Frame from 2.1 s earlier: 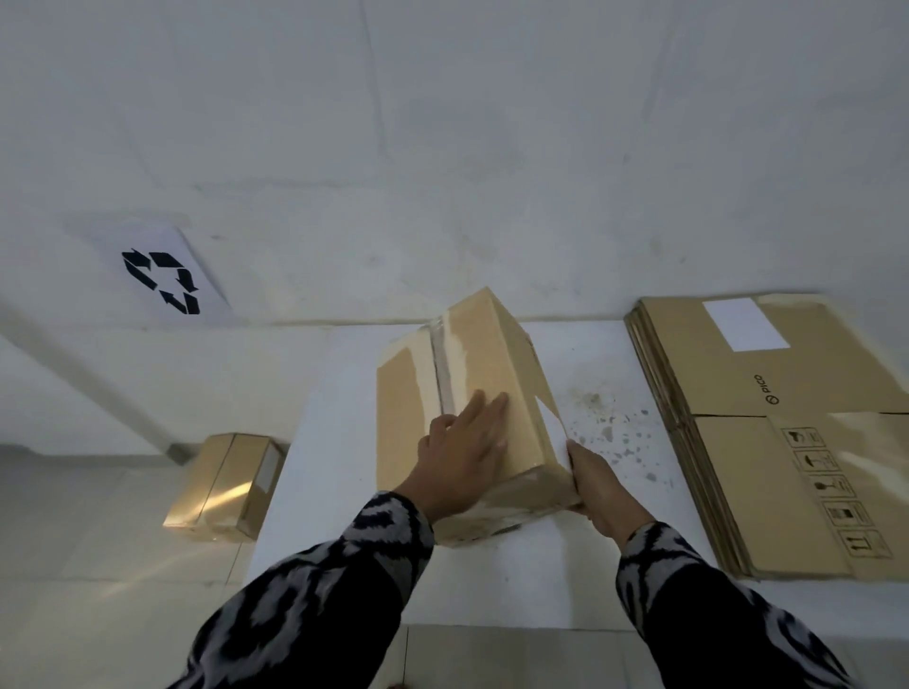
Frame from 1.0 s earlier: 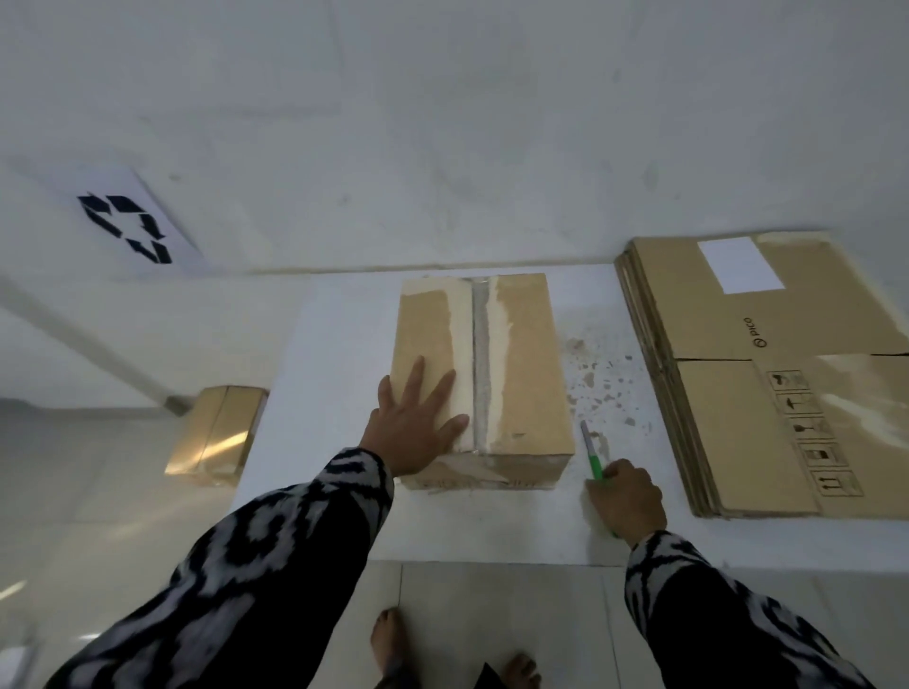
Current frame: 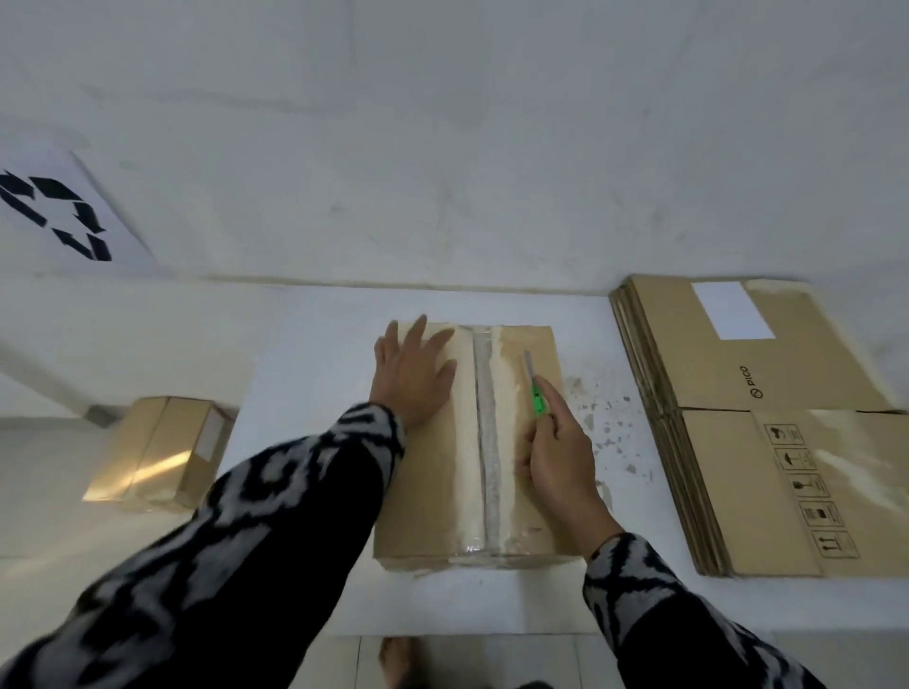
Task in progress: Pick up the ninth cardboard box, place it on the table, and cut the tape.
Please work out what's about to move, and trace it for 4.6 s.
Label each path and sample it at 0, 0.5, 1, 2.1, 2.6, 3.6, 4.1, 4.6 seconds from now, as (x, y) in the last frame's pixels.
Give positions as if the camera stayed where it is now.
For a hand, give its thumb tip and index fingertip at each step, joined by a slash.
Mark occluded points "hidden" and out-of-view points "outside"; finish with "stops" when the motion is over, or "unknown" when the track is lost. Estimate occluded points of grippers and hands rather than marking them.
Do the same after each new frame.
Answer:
green utility knife: (538, 399) (490, 353) (480, 355) (473, 340) (472, 352) (476, 396) (481, 434) (487, 454)
left hand: (449, 359)/(445, 327) (457, 332)/(459, 317) (448, 329)/(457, 325) (448, 331)/(456, 331) (448, 331)/(454, 329) (448, 331)/(454, 329) (445, 331)/(455, 322) (442, 456)/(442, 414)
right hand: (547, 410)/(531, 373) (497, 362)/(494, 335) (486, 364)/(483, 328) (471, 373)/(476, 329) (472, 384)/(472, 351) (490, 409)/(477, 396) (495, 441)/(477, 419) (494, 461)/(481, 424)

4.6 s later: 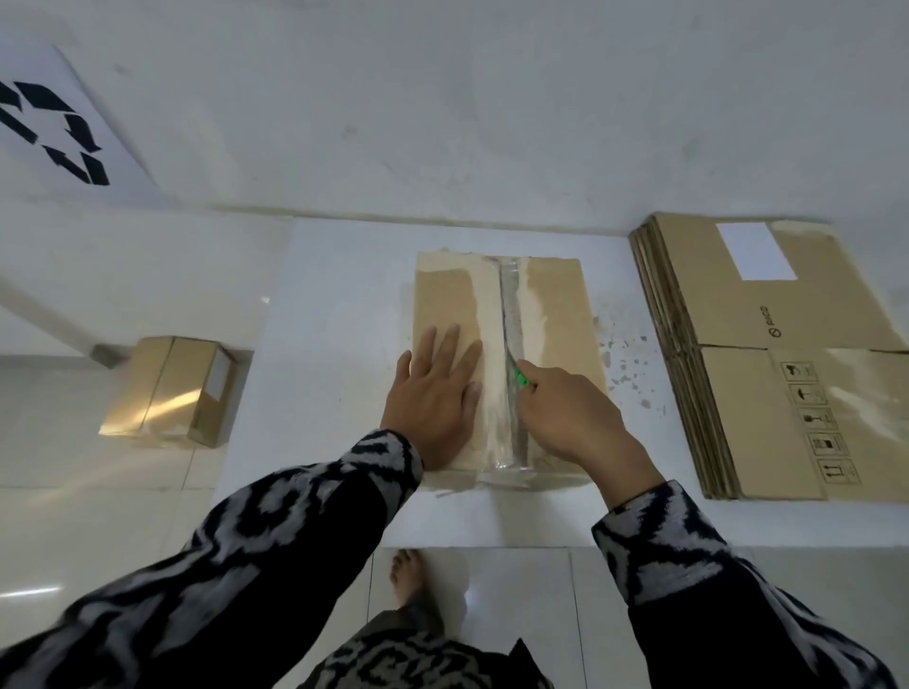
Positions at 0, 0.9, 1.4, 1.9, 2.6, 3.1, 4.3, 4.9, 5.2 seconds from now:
taped brown cardboard box: (504, 367) (504, 372) (502, 369) (504, 371) (506, 377) (508, 384) (514, 403) stops
green utility knife: (520, 375) (518, 377) (508, 394) (521, 437) (523, 484) (521, 491) (532, 535) (518, 512) (528, 505)
left hand: (472, 379)/(471, 340) (473, 377)/(472, 338) (469, 376)/(471, 338) (468, 378)/(471, 340) (476, 418)/(477, 378) (477, 420)/(476, 380) (465, 471)/(452, 445) (456, 465)/(466, 427) (455, 462)/(464, 435)
right hand: (530, 381)/(513, 347) (524, 390)/(522, 346) (524, 413)/(514, 411) (534, 443)/(515, 418) (530, 495)/(517, 452) (535, 532)/(526, 461) (543, 545)/(520, 504) (534, 519)/(518, 482) (545, 517)/(530, 482)

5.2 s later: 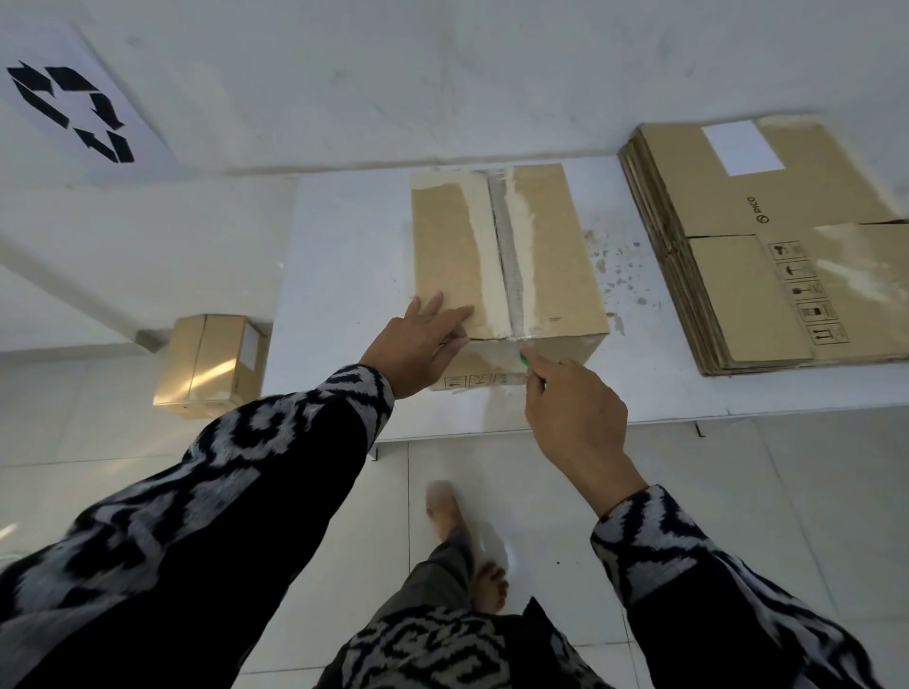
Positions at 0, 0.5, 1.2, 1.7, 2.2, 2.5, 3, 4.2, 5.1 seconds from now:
green utility knife: (524, 358) (527, 357) (576, 411) (588, 388) (589, 383) (579, 383) (610, 406) (563, 390) (536, 365)
left hand: (458, 334)/(465, 315) (459, 335)/(459, 327) (500, 274)/(499, 291) (512, 262)/(506, 274) (516, 275)/(504, 287) (507, 279)/(502, 288) (573, 327)/(561, 285) (484, 329)/(477, 318) (482, 327)/(478, 304)
right hand: (538, 362)/(525, 342) (543, 359)/(531, 338) (594, 420)/(568, 408) (599, 400)/(573, 396) (599, 392)/(574, 385) (590, 393)/(562, 385) (620, 417)/(593, 408) (569, 389)/(555, 364) (550, 371)/(545, 346)

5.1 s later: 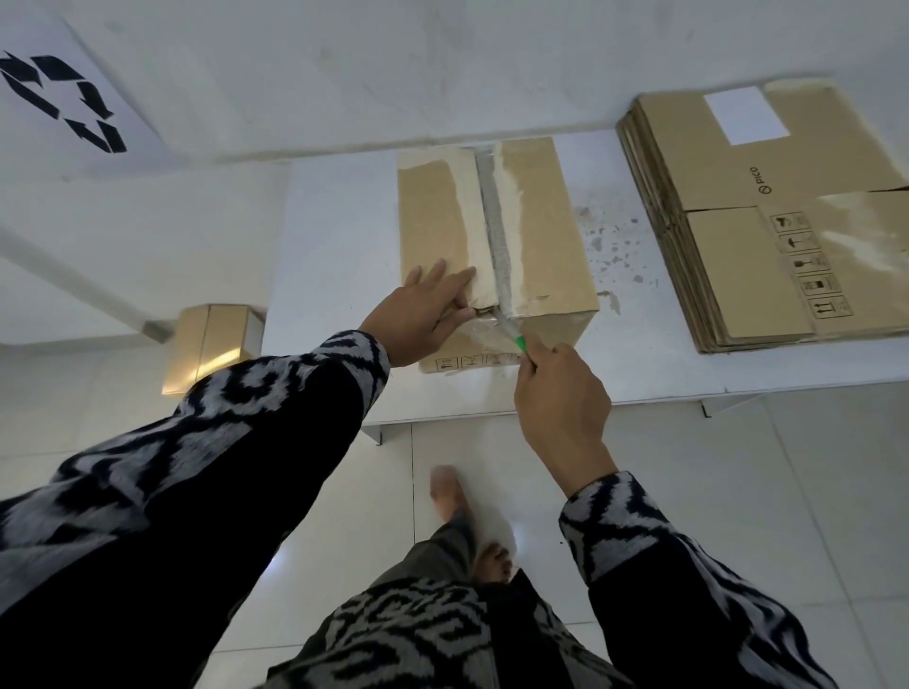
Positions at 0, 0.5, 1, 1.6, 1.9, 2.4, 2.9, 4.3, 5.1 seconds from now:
green utility knife: (521, 344) (571, 391) (576, 362) (563, 340) (539, 335) (512, 337) (621, 281) (592, 277) (505, 357)
left hand: (466, 307)/(463, 284) (507, 280)/(491, 271) (552, 298)/(538, 282) (509, 245)/(512, 230) (455, 281)/(434, 248) (455, 280)/(434, 245) (467, 301)/(403, 260) (442, 314)/(438, 276) (440, 310)/(438, 306)
right hand: (535, 349)/(531, 325) (581, 398)/(560, 389) (586, 372)/(568, 353) (573, 347)/(548, 347) (548, 339)/(527, 346) (521, 336)/(503, 332) (583, 265)/(608, 277) (558, 272)/(588, 262) (502, 343)/(498, 362)

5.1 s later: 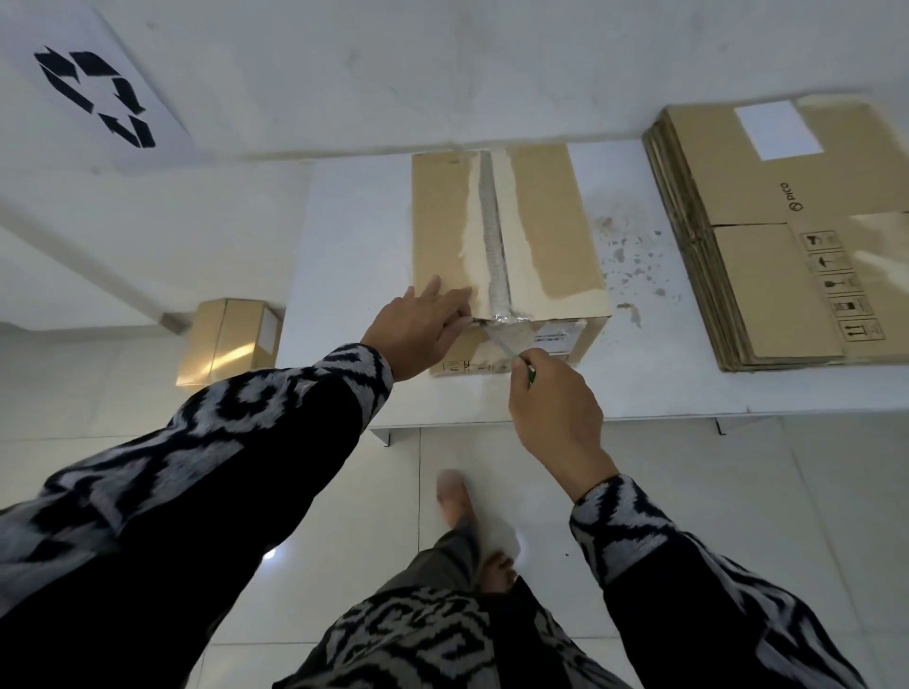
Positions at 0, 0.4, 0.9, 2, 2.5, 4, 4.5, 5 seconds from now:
green utility knife: (525, 368) (508, 347) (520, 349) (530, 336) (548, 351) (569, 402) (544, 394) (526, 393)
left hand: (462, 317)/(459, 313) (462, 316)/(466, 299) (464, 316)/(467, 299) (466, 318)/(457, 316) (466, 318)/(456, 313) (492, 335)/(447, 261) (479, 340)/(446, 260) (476, 343)/(443, 260)
right hand: (524, 353)/(518, 372) (515, 345)/(509, 365) (532, 355)/(524, 374) (540, 342)/(533, 353) (560, 352)/(555, 375) (573, 374)/(541, 370) (543, 360)/(514, 356) (518, 368)/(491, 362)

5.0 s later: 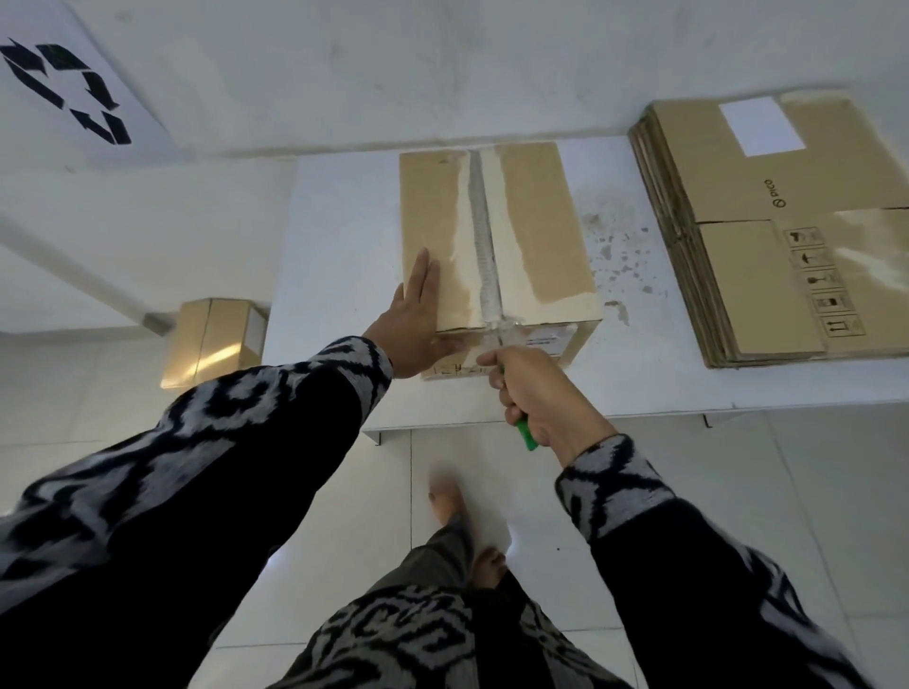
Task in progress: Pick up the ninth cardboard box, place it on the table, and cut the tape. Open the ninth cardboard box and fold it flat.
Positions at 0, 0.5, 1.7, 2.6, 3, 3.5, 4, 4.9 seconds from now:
taped brown cardboard box: (493, 259) (495, 257) (486, 249) (457, 217) (504, 193) (489, 196) (498, 178) (494, 169)
green utility knife: (514, 395) (644, 360) hidden (639, 348) hidden hidden hidden hidden
left hand: (463, 344)/(430, 260) (466, 336)/(433, 257) (442, 319)/(425, 263) (424, 188)/(428, 218) (458, 234)/(444, 208) (381, 195)/(377, 193) (534, 200)/(516, 129) (517, 182)/(510, 114)
right hand: (506, 370)/(478, 364) (647, 342)/(627, 336) (576, 294)/(576, 257) (559, 266)/(547, 312) (569, 206)/(558, 228) (574, 225)/(579, 214) (562, 198)/(553, 188) (524, 204)/(579, 163)

